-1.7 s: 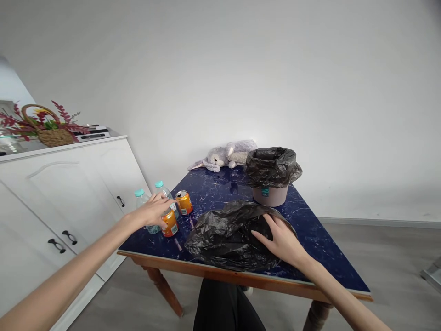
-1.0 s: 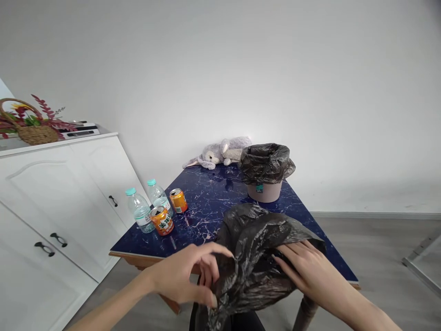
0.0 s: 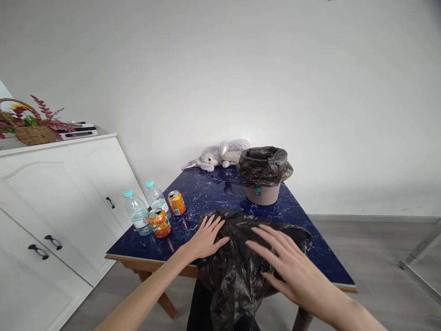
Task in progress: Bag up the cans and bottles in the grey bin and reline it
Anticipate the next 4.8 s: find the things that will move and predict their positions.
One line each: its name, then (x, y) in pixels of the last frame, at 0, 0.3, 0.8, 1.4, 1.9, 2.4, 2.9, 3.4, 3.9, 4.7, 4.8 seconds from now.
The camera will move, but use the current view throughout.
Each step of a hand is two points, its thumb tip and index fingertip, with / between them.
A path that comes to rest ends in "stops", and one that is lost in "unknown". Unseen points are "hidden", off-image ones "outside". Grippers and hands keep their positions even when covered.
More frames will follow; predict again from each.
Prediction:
spare black trash bag: (238, 257) (235, 251) (233, 242) (236, 233) (227, 233) (225, 235) (238, 234) (236, 230) (246, 231) stops
left hand: (226, 239)/(226, 220) (213, 227)/(207, 219) (206, 239)/(209, 225) (196, 235)/(197, 226) (213, 250)/(216, 228) (186, 268)/(194, 251) (216, 257)/(222, 242) (236, 257)/(244, 235) (224, 282)/(226, 244) (231, 233)/(233, 219) (236, 244)/(240, 226)
right hand: (265, 267)/(251, 244) (261, 254)/(255, 240) (259, 285)/(238, 282) (254, 248)/(257, 218) (234, 232)/(235, 216) (240, 240)/(238, 221) (229, 232)/(221, 230) (238, 232)/(238, 213) (238, 275)/(232, 237) (248, 228)/(249, 232) (250, 228)/(250, 228)

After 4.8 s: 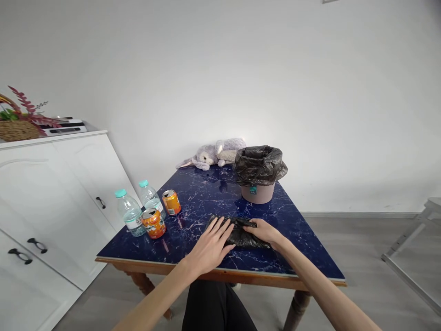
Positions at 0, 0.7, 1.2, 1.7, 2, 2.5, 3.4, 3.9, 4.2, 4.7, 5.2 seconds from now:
spare black trash bag: (241, 234) (239, 228) (265, 222) (269, 228) stops
grey plastic bin: (258, 187) (258, 187) (258, 187) (258, 187) (254, 188) (217, 212) (222, 217) stops
black bin liner: (260, 165) (260, 165) (260, 165) (260, 165) (252, 169) (216, 191) (221, 196) stops
left hand: (232, 245)/(236, 226) (218, 248)/(224, 228) (200, 244)/(206, 229) (188, 240)/(191, 228) (187, 240)/(190, 230) (187, 241)/(191, 232) (186, 239)/(190, 232) (185, 238)/(189, 235) stops
right hand: (246, 228)/(246, 228) (224, 240)/(223, 226) (260, 232)/(258, 219) (263, 184)/(261, 168) (252, 168)/(256, 162) (222, 187)/(229, 185) (256, 237)/(255, 240) (256, 237)/(261, 247) stops

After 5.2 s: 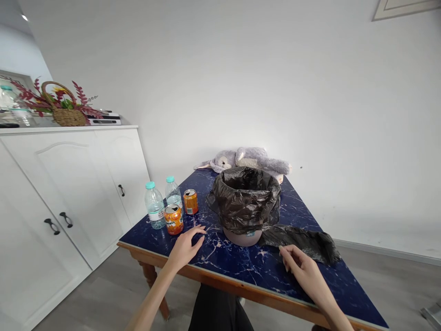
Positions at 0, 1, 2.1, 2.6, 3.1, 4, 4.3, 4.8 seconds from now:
black bin liner: (245, 200) (245, 200) (245, 200) (245, 200) (245, 194) (265, 162) (262, 164) (258, 174)
left hand: (204, 237)/(207, 234) (204, 237)/(208, 235) (201, 235)/(208, 234) (201, 213)/(202, 210) (208, 178)/(208, 178) (184, 116)/(176, 103) (193, 125)/(188, 115) (211, 150)/(207, 158)
right hand: (281, 250)/(283, 262) (281, 251)/(283, 262) (280, 251)/(283, 262) (288, 213)/(287, 210) (278, 178)/(284, 174) (377, 121)/(385, 110) (354, 140)/(351, 136) (299, 167)/(302, 171)

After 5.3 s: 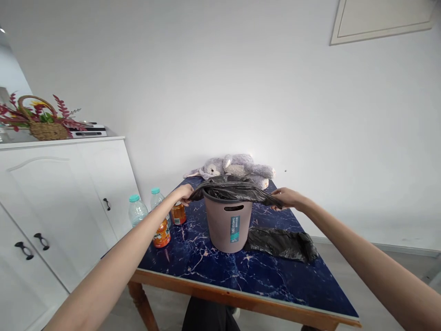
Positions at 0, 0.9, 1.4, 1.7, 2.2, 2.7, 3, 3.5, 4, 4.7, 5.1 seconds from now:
black bin liner: (232, 190) (229, 198) (231, 212) (233, 217) (233, 211) stops
clear water bottle with teal cap: (158, 201) (158, 201) (158, 201) (158, 201) (161, 203) (231, 177) hidden hidden hidden hidden hidden
clear water bottle with teal cap: (138, 214) (138, 214) (138, 214) (138, 214) (138, 214) (138, 214) (138, 214) (141, 220) (139, 175) (222, 195) (222, 195)
left hand: (202, 185)/(199, 184) (213, 230)/(210, 232) (208, 243)/(208, 234) (161, 194)/(160, 186) (160, 189)/(159, 183) (222, 164)/(220, 152) (220, 183)/(221, 185) (145, 198)/(139, 188) (124, 169)/(118, 156) (192, 176)/(191, 173) (174, 227)/(170, 217)
right hand: (264, 190)/(268, 192) (257, 206)/(251, 193) (254, 239)/(254, 240) (259, 252)/(264, 263) (267, 253)/(269, 264) stops

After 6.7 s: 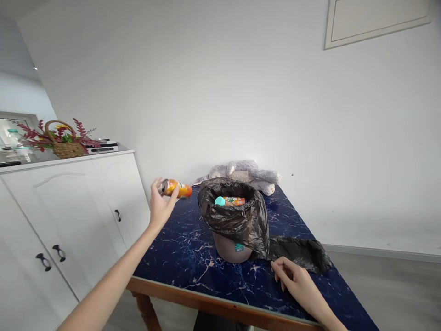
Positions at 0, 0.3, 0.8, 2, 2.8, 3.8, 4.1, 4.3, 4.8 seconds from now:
black bin liner: (236, 218) (236, 218) (236, 218) (236, 218) (236, 218) (236, 218) (236, 218) (236, 218) (237, 198)
orange soda can: (177, 189) (231, 187) (238, 196) stops
left hand: (177, 188)/(162, 177) (225, 183)/(221, 172) (194, 228)/(191, 225) (193, 252)/(191, 239) (192, 252)/(192, 240) (192, 251)/(192, 241) (189, 241)/(191, 234) (186, 208)/(195, 210) (202, 179)/(201, 182)
right hand: (271, 263)/(274, 276) (272, 263)/(276, 277) (271, 261)/(275, 276) (273, 262)/(276, 275) (273, 263)/(276, 276) (272, 264)/(276, 277) (270, 262)/(275, 275) (276, 235)/(268, 238) (274, 193)/(280, 182)

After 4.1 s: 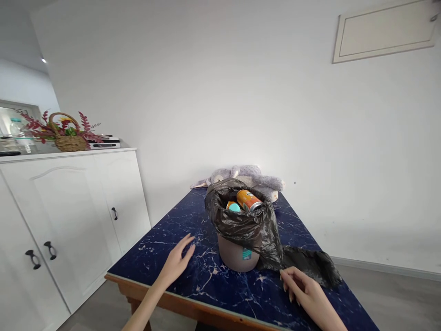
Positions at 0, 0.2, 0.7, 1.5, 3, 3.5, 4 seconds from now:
black bin liner: (244, 225) (244, 225) (249, 202) (248, 213) (243, 193) (245, 199) (246, 199)
left hand: (193, 245)/(195, 237) (193, 210)/(200, 212) (213, 181)/(211, 184) (206, 227)/(197, 209) (246, 198)/(222, 171) (237, 194)/(241, 202) unknown
right hand: (281, 272)/(284, 286) (287, 244)/(277, 246) (290, 200)/(295, 188) (269, 268)/(266, 253) (235, 170)/(230, 183) unknown

